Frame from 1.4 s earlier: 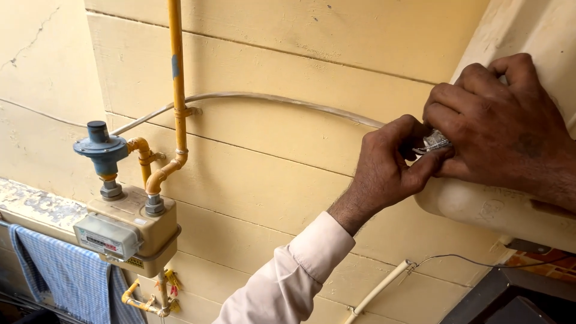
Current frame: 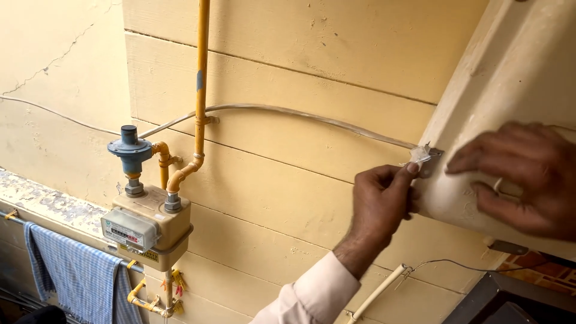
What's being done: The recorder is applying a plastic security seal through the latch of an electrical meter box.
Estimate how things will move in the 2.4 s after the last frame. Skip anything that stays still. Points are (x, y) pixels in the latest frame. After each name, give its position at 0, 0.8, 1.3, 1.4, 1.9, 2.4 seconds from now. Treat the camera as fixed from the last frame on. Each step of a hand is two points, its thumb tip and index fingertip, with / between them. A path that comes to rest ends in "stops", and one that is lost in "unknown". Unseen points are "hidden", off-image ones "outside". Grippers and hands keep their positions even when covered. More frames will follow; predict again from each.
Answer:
left hand: (415, 164)/(420, 180) (404, 156)/(404, 154) (404, 157)/(400, 161) (404, 171)/(402, 176) (414, 156)/(409, 160) (409, 157)/(403, 160)
right hand: (465, 196)/(451, 172) (422, 171)/(424, 143) (424, 170)/(424, 145) (425, 168)/(423, 146) (424, 174)/(423, 149) (417, 170)/(424, 149)

